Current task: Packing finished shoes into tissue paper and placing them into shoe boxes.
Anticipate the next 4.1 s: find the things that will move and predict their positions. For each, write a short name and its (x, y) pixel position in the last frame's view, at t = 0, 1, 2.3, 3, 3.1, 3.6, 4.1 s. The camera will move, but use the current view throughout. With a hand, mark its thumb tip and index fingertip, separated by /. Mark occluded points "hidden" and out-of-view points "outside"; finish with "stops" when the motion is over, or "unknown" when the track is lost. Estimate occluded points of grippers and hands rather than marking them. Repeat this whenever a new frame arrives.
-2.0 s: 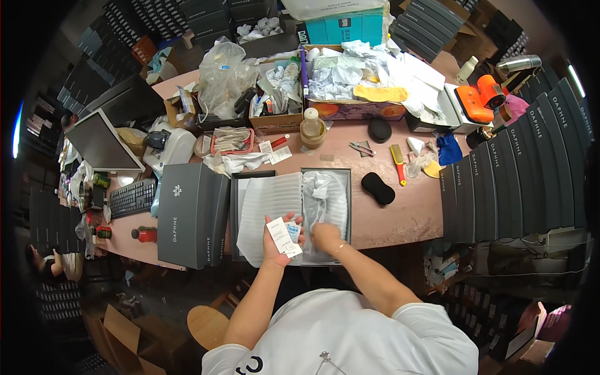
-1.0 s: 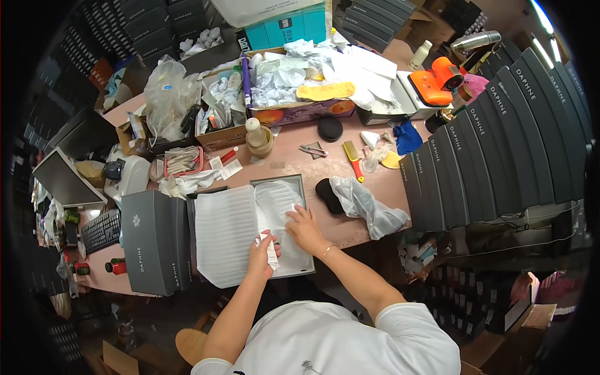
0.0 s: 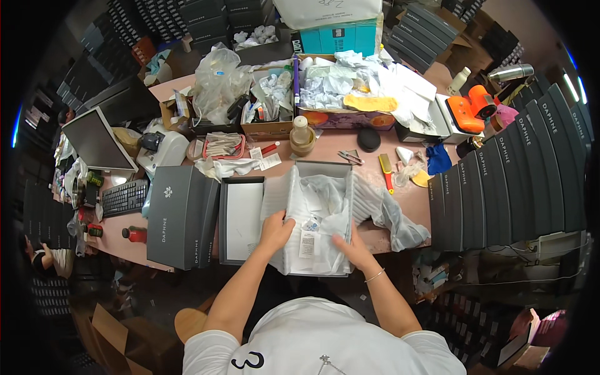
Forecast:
black high-heeled shoe: (323, 211) (297, 214) (261, 237) (262, 247) (263, 245) (282, 241) (325, 244)
translucent white shoe bag: (325, 214) (298, 222) (268, 240) (273, 258) (278, 255) (283, 238) (317, 241)
gray shoe box base: (320, 219) (300, 213) stops
white ribbed foam wrapping sheet: (317, 211) (288, 202) stops
left hand: (291, 221)/(287, 214) (280, 209)/(297, 203) (224, 225)/(245, 210) (236, 215)/(260, 207) (234, 214)/(258, 204) (214, 247)/(224, 206) (266, 209)/(277, 206)
right hand: (333, 236)/(344, 214) (305, 205)/(312, 177) (322, 263)/(325, 238) (307, 280)/(295, 271) (301, 278)/(292, 262) (304, 274)/(305, 240) (349, 257)/(348, 229)

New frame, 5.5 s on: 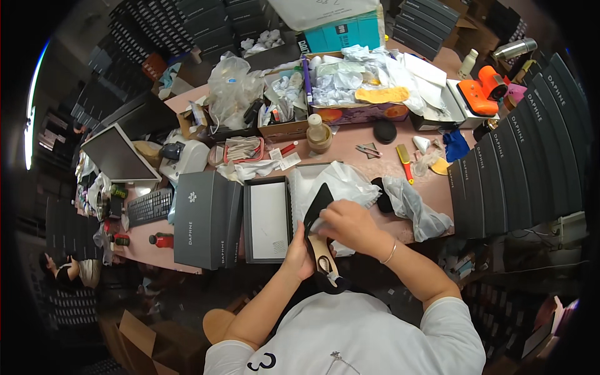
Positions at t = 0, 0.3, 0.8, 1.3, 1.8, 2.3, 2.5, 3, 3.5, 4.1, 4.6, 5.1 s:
black high-heeled shoe: (322, 239) (315, 253) (296, 226) (292, 236) (284, 229) (279, 236) (281, 227) (295, 248) (288, 269) (288, 273) (300, 274) (308, 257)
crumpled tissue stuffing: hidden hidden (293, 212) (290, 228) (323, 204) (310, 183) stops
white toe insert: hidden hidden hidden hidden (282, 223) (319, 212) (313, 193) (313, 193) (313, 193) (313, 193) (313, 193) (307, 165)
left hand: (298, 221)/(326, 226) (291, 241)/(317, 240) (272, 217)/(295, 219) (270, 225)/(294, 228) (265, 226)/(289, 230) (261, 231)/(287, 232) (261, 232)/(283, 225) (279, 241)/(290, 234) (266, 232)/(270, 232) (271, 238)/(276, 234) (279, 237)/(282, 234) (278, 247)/(311, 242)
right hand: (325, 227)/(326, 211) (311, 242)/(311, 236) (312, 220)/(313, 215) (303, 232)/(296, 224) (311, 221)/(317, 205) (316, 230)/(315, 219) (287, 240)/(290, 226) (277, 232)/(287, 241) (262, 272)/(269, 256) (295, 282)/(289, 275) (293, 263)/(295, 258) (316, 169)/(318, 166)

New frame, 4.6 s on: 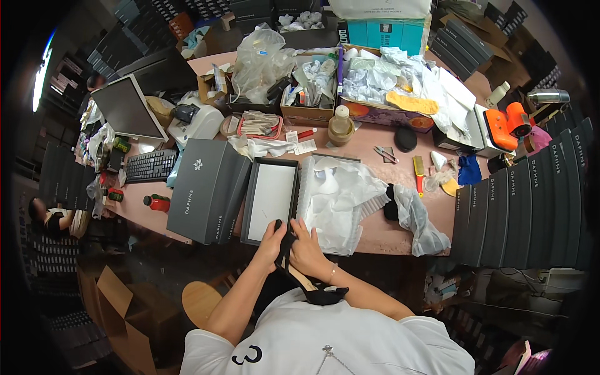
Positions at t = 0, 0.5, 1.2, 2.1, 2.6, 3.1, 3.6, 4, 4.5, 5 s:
black high-heeled shoe: (419, 221) (419, 221) (419, 221) (419, 221) (419, 221) (419, 221) (419, 221) (419, 221) (378, 193) (327, 180)
black high-heeled shoe: (294, 264) (310, 252) (301, 245) (297, 240) (304, 215) (289, 214) (305, 227) (274, 202) (271, 209) (271, 209)
translucent white shoe bag: (419, 221) (419, 221) (419, 221) (419, 221) (419, 221) (419, 221) (419, 221) (419, 221) (378, 193) (292, 216)
translucent white shoe bag: (343, 203) (343, 203) (343, 203) (343, 203) (343, 203) (336, 218) (344, 201) stops
crumpled tissue stuffing: (321, 175) (323, 174) (326, 173) (331, 173) (307, 212) (288, 209) (303, 215) hidden hidden hidden
white toe insert: (326, 185) (325, 155) (298, 235) (295, 224) hidden hidden hidden hidden hidden hidden
left hand: (281, 223)/(285, 220) (279, 233)/(314, 235) (295, 235)/(302, 239) (283, 227)/(292, 231) (297, 218)/(297, 212) (276, 209)/(287, 212) (300, 225)/(302, 223) (267, 202)/(257, 193) (367, 253)/(352, 215) (273, 224)/(284, 210)
right hand: (290, 251)/(292, 246) (333, 162)/(335, 158) (329, 182)/(337, 178) (330, 181)/(325, 170) (305, 222)/(314, 212) (339, 207)/(335, 186) (300, 213)/(302, 191) (407, 213)/(420, 193) (378, 211)/(376, 217) (332, 233)/(335, 222)

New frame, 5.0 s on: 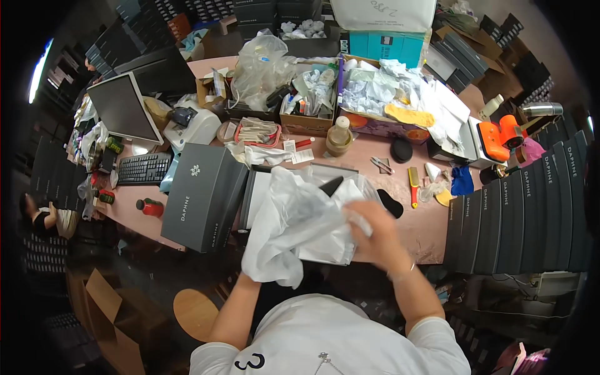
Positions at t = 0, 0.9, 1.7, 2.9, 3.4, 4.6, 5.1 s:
black high-heeled shoe: (326, 189) (406, 188) (313, 262) (308, 253) (300, 243) (293, 231) (287, 231)
translucent white shoe bag: (292, 225) (340, 201) stops
crumpled tissue stuffing: hidden hidden hidden (301, 239) hidden (332, 201) (337, 191)
white toe insert: hidden hidden hidden hidden hidden (291, 226) (329, 203)
left hand: (271, 232)/(282, 218) (334, 213)/(331, 214) (289, 240)/(318, 245) (287, 227)/(312, 234) (285, 223)/(307, 228) (276, 219)/(300, 231) (270, 219)/(294, 228)
right hand: (334, 241)/(336, 230) (427, 208)/(423, 206) (307, 244)/(314, 238) (308, 248)/(302, 225) (307, 236)/(304, 224) (323, 219)/(327, 205) (328, 223)/(331, 210)

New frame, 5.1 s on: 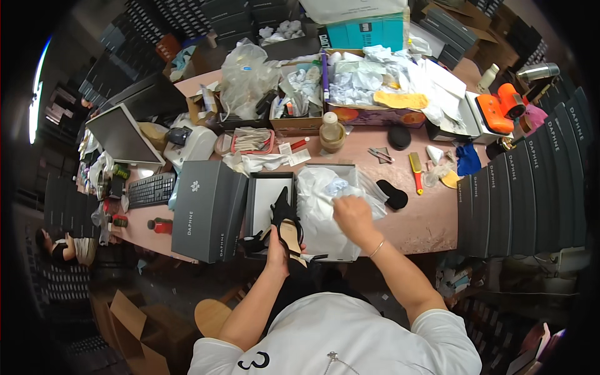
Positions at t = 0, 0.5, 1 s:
black high-heeled shoe: (289, 234) (287, 234) (289, 260)
white toe insert: (328, 202) (336, 223) (336, 223)
left hand: (272, 225)/(297, 230) (262, 219)/(284, 220) (266, 221)/(272, 219)
right hand: (327, 222)/(329, 209) (263, 228)/(276, 236) (261, 261)/(267, 251)

